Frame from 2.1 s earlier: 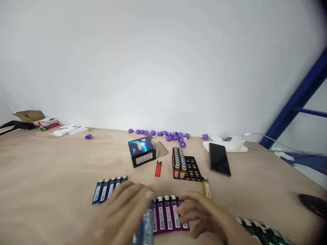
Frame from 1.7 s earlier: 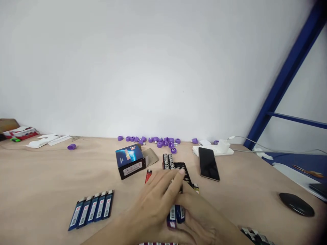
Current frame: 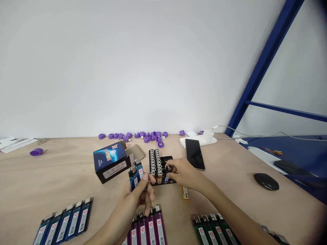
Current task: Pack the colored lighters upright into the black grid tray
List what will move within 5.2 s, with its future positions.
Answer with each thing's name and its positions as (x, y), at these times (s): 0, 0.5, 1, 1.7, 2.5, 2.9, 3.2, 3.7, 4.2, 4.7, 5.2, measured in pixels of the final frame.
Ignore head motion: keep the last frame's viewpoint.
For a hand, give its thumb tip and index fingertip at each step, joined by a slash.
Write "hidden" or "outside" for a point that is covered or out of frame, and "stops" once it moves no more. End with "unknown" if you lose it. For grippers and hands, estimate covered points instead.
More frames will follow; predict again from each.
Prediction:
blue lighter: (140, 173) (144, 175) (164, 188) (167, 170) (168, 169) (167, 171) stops
blue lighter: (133, 178) (138, 182) (150, 204) (167, 217) (163, 218) (158, 209) (175, 160) (169, 166) (169, 167) (171, 165) (166, 169)
left hand: (152, 170)/(154, 180) (157, 175)/(159, 187) (164, 197)/(168, 202) (151, 207)/(172, 190) (160, 202)/(174, 191) (174, 208)/(175, 229) (165, 190)/(166, 191) (160, 198)/(171, 178) (160, 197)/(169, 183) (158, 196)/(169, 182) (85, 212)/(88, 187)
right hand: (169, 174)/(164, 174) (170, 168)/(166, 168) (165, 174)/(164, 173) (168, 165)/(163, 165) (173, 167)/(167, 170) (163, 208)/(153, 203) (177, 154)/(173, 150) (171, 162)/(166, 161) (171, 164)/(167, 167) (180, 163)/(170, 162) (196, 145)/(185, 142)

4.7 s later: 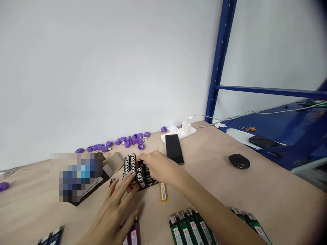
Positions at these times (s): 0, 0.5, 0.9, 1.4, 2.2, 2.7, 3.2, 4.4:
blue lighter: (141, 171) (134, 176) (134, 176) (134, 176) hidden hidden hidden hidden
blue lighter: outside outside outside outside (131, 188) (127, 192) (133, 187) (144, 166)
blue lighter: outside outside outside outside (100, 195) (107, 192) (115, 204) (137, 208)
blue lighter: outside outside outside outside (58, 204) (83, 200) (97, 197) (136, 192)
left hand: (130, 207)/(141, 188) outside/(45, 220) outside/(17, 239) outside (142, 218)/(114, 154) (120, 183)/(143, 176) (131, 181)/(144, 179) (123, 215)/(143, 196)
right hand: (151, 165)/(141, 166) (149, 148)/(143, 146) (147, 151)/(144, 146) (150, 155)/(149, 150) (108, 179)/(115, 169) (115, 191)/(116, 183) (122, 182)/(129, 187) (146, 162)/(144, 162)

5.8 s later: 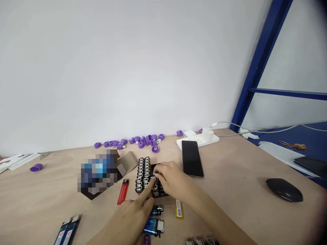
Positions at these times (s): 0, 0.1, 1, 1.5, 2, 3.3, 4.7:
blue lighter: (153, 227) (153, 227) (143, 206) (144, 200) (168, 167) (162, 183) (182, 160)
blue lighter: (156, 210) (156, 210) (133, 205) (137, 203) (162, 163) (156, 177) hidden
left hand: (134, 226)/(158, 206) (134, 228)/(157, 208) (152, 197)/(156, 216) (157, 202)/(158, 214) (153, 200)/(160, 174) (148, 195)/(159, 176) (155, 191)/(160, 168)
right hand: (158, 172)/(156, 180) (158, 172)/(156, 179) (145, 182)/(137, 178) (145, 193)/(138, 197) (165, 159)/(164, 160) (156, 170)/(151, 174) (177, 150)/(171, 144)

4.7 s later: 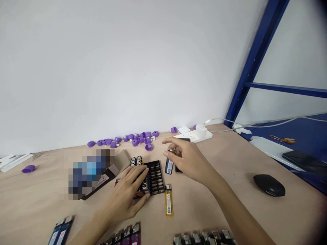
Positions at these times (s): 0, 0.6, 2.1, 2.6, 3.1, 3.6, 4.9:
blue lighter: (170, 163) (158, 164) (148, 167) (146, 170) stops
blue lighter: (64, 231) (64, 231) (64, 231) (55, 239) (62, 228) (101, 235) (150, 162)
blue lighter: (56, 233) (56, 233) (56, 233) (47, 241) (55, 233) outside (119, 177)
left hand: (145, 191)/(151, 169) (138, 192)/(143, 170) unknown
right hand: (166, 152)/(161, 145) (159, 158)/(156, 157) (143, 161)/(148, 163) (152, 168)/(146, 174) (161, 162)/(153, 159) (127, 213)/(130, 195) (150, 159)/(147, 158)

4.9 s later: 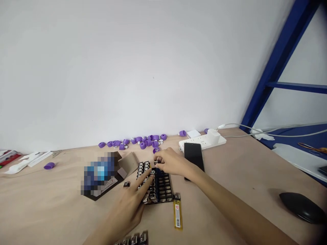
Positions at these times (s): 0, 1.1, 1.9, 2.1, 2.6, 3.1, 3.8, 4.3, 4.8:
blue lighter: (158, 170) (148, 165) (151, 166) (160, 159) (156, 154) (157, 166) (154, 167) stops
blue lighter: (127, 186) (127, 185) (125, 179) stops
left hand: (139, 199)/(155, 175) (140, 182)/(147, 186) (150, 188)/(154, 173) stops
right hand: (157, 165)/(155, 164) (151, 164)/(152, 171) (156, 166)/(158, 169) (158, 151)/(163, 155) (155, 149)/(155, 155) (163, 165)/(160, 165) (155, 165)/(154, 166) (154, 169)/(153, 168) (155, 168)/(155, 169)

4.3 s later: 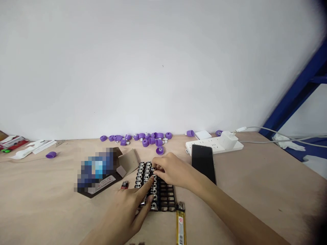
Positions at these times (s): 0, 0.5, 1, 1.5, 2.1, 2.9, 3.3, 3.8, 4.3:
blue lighter: (156, 172) (156, 173) (156, 173) hidden hidden hidden hidden hidden (149, 190)
blue lighter: (125, 186) (124, 186) (125, 187) (134, 197) (139, 178) (159, 173) (158, 170) (155, 169) (149, 184)
left hand: (150, 196)/(155, 178) (150, 195)/(155, 178) (150, 196)/(155, 177) (141, 191)/(147, 174) (138, 193)/(143, 170) (151, 201)/(157, 176) (151, 201)/(158, 177) (148, 200)/(155, 180) (114, 219)/(124, 190)
right hand: (156, 173)/(155, 172) (158, 172)/(157, 173) (158, 172)/(157, 172) (152, 178)/(147, 177) (145, 171)/(142, 167) (160, 166)/(157, 167) (160, 168)/(156, 168) (167, 172)/(157, 172) (186, 163)/(175, 163)

